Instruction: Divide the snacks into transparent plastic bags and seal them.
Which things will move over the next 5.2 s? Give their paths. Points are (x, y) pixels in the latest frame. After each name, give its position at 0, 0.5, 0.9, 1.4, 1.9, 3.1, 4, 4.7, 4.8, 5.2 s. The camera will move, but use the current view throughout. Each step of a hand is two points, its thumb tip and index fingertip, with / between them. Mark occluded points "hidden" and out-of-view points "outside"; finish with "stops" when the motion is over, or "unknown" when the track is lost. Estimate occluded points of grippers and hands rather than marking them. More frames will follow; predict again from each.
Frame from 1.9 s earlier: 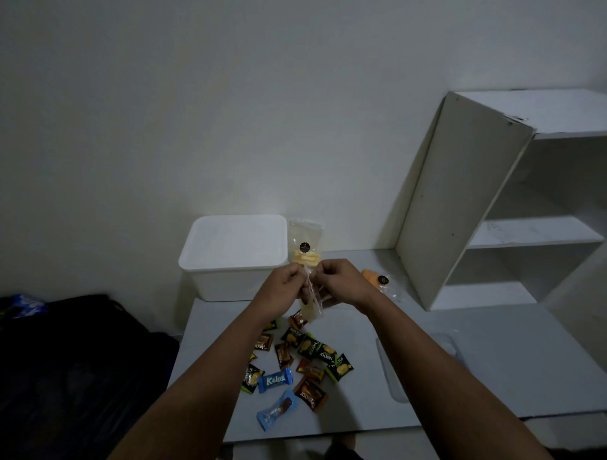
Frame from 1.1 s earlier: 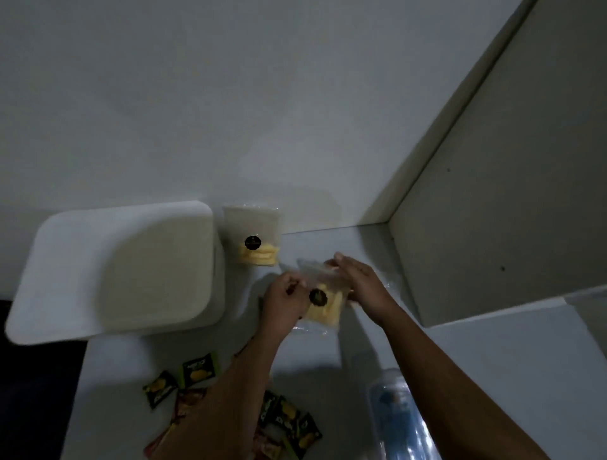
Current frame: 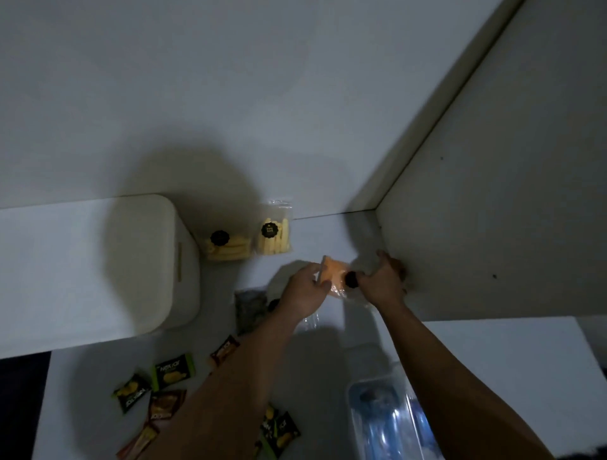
clear bag of orange snacks: (346, 279) (345, 283) (278, 418) outside outside outside outside outside outside outside
left hand: (329, 282)/(326, 269) (339, 312)/(336, 306) (285, 382)/(281, 404) outside outside outside outside outside outside outside
right hand: (351, 274)/(377, 254) (366, 307)/(365, 304) (292, 415)/(297, 419) outside outside outside outside outside outside outside

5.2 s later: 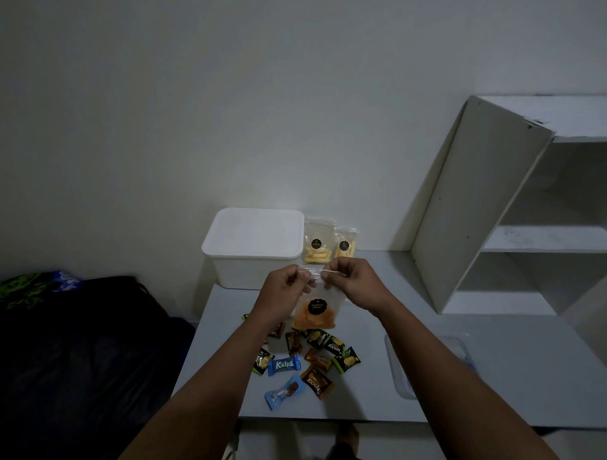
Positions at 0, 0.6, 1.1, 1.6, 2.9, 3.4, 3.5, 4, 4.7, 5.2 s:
clear bag of orange snacks: (317, 303) (313, 307) (313, 308) (314, 307) (305, 298) (310, 299) (311, 300) (307, 307) (321, 302) (326, 299)
left hand: (304, 273)/(312, 282) (306, 277)/(314, 287) (304, 278)/(308, 288) (303, 281)/(307, 294) (307, 284)/(303, 297) (309, 284)/(304, 297) (310, 290)/(307, 300) (301, 273)/(304, 286) (313, 269)/(322, 278) (324, 263)/(328, 272)
right hand: (323, 273)/(325, 279) (317, 278)/(317, 283) (318, 282)/(320, 286) (313, 282)/(311, 287) (313, 281)/(312, 276) (316, 281)/(313, 277) (316, 279)/(314, 276) (315, 288)/(311, 286) (327, 279)/(324, 276) (338, 271)/(337, 273)

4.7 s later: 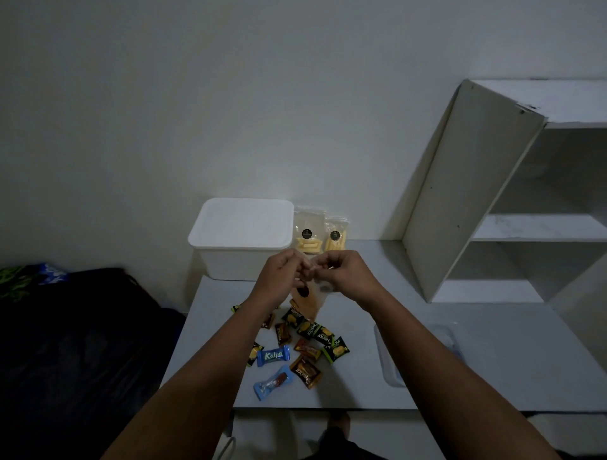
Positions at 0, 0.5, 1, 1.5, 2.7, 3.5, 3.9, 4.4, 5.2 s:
clear bag of orange snacks: (306, 294) (311, 292) (307, 287) (298, 287) (290, 287) (305, 307) (326, 299) (360, 254) (358, 233)
left hand: (298, 261)/(308, 270) (310, 255)/(314, 264) (304, 255)/(310, 262) (300, 257)/(301, 262) (282, 258)/(290, 270) (300, 269)/(301, 287) (328, 274)/(329, 281) (354, 238)/(356, 241) (339, 253)/(333, 248)
right hand: (312, 272)/(310, 268) (324, 262)/(324, 265) (322, 263)/(323, 267) (317, 262)/(317, 267) (292, 262)/(295, 267) (312, 278)/(310, 280) (335, 281)/(332, 276) (368, 236)/(370, 233) (370, 250)/(376, 247)

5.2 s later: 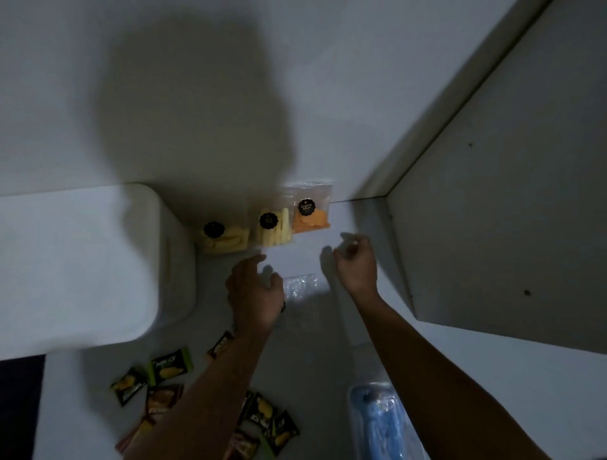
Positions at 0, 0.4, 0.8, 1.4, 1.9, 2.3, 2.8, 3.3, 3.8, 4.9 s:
clear bag of dark snacks: (283, 304) (285, 303) (272, 375) outside outside outside outside outside outside outside
left hand: (275, 272)/(265, 257) (288, 313)/(271, 292) (255, 370)/(260, 387) outside outside outside outside outside outside outside
right hand: (333, 249)/(343, 236) (306, 308)/(305, 307) (264, 390)/(275, 384) outside outside outside outside outside outside outside

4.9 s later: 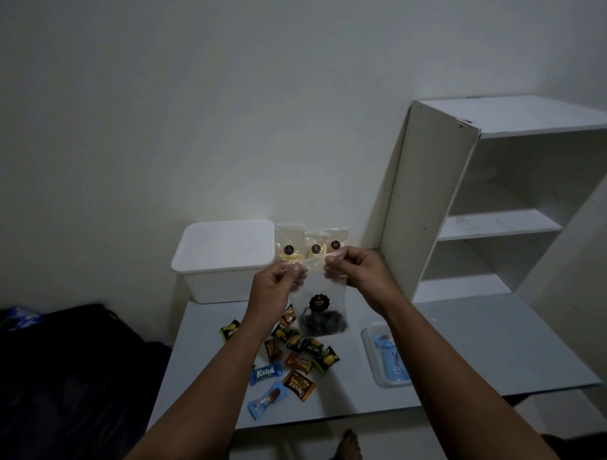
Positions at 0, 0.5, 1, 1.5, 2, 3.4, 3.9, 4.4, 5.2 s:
clear bag of dark snacks: (321, 301) (315, 302) (317, 305) (316, 310) (312, 313) (301, 313) (296, 311) (286, 303) (281, 310)
left hand: (295, 266)/(305, 269) (302, 271)/(307, 275) (306, 273)/(309, 280) (299, 272)/(307, 281) (305, 279)/(310, 285) (281, 276)/(288, 279) (282, 270)/(291, 285) (285, 276)/(290, 294) (281, 281)/(281, 293)
right hand: (328, 260)/(329, 266) (323, 269)/(323, 272) (323, 271)/(323, 277) (319, 273)/(320, 277) (318, 281)/(321, 286) (325, 284)/(324, 287) (297, 289)/(299, 292) (288, 287)/(295, 289) (295, 286)/(297, 292)

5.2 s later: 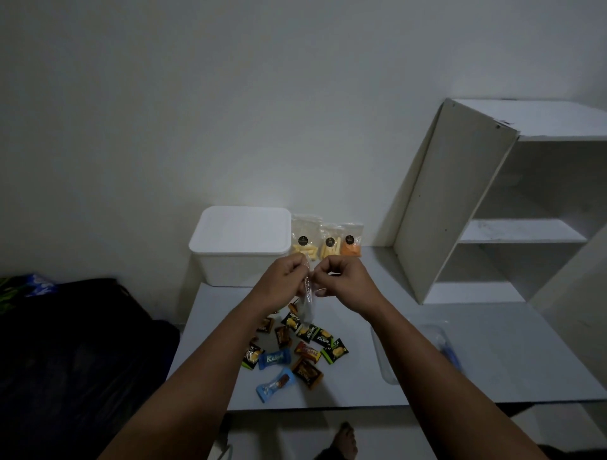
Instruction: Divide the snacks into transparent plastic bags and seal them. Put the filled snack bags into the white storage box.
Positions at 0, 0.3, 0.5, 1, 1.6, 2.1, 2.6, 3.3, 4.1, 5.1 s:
clear bag of dark snacks: (306, 296) (307, 301) (304, 305) (308, 319) (350, 290) (374, 264) (378, 231) (373, 236) stops
left hand: (304, 268)/(305, 280) (303, 274)/(300, 286) (302, 276)/(299, 288) (308, 291)/(305, 301) (331, 285)/(331, 267) (365, 258)/(368, 261) (377, 235)/(371, 233) (279, 205)/(278, 201) (195, 234)/(185, 232) (198, 234)/(198, 240)
right hand: (317, 274)/(319, 281) (317, 276)/(318, 284) (313, 288)/(311, 287) (317, 311)/(314, 302) (367, 288)/(358, 287) (385, 272)/(382, 273) (384, 240)/(386, 239) (315, 232)/(316, 231) (284, 235)/(286, 229) (283, 241)/(284, 235)

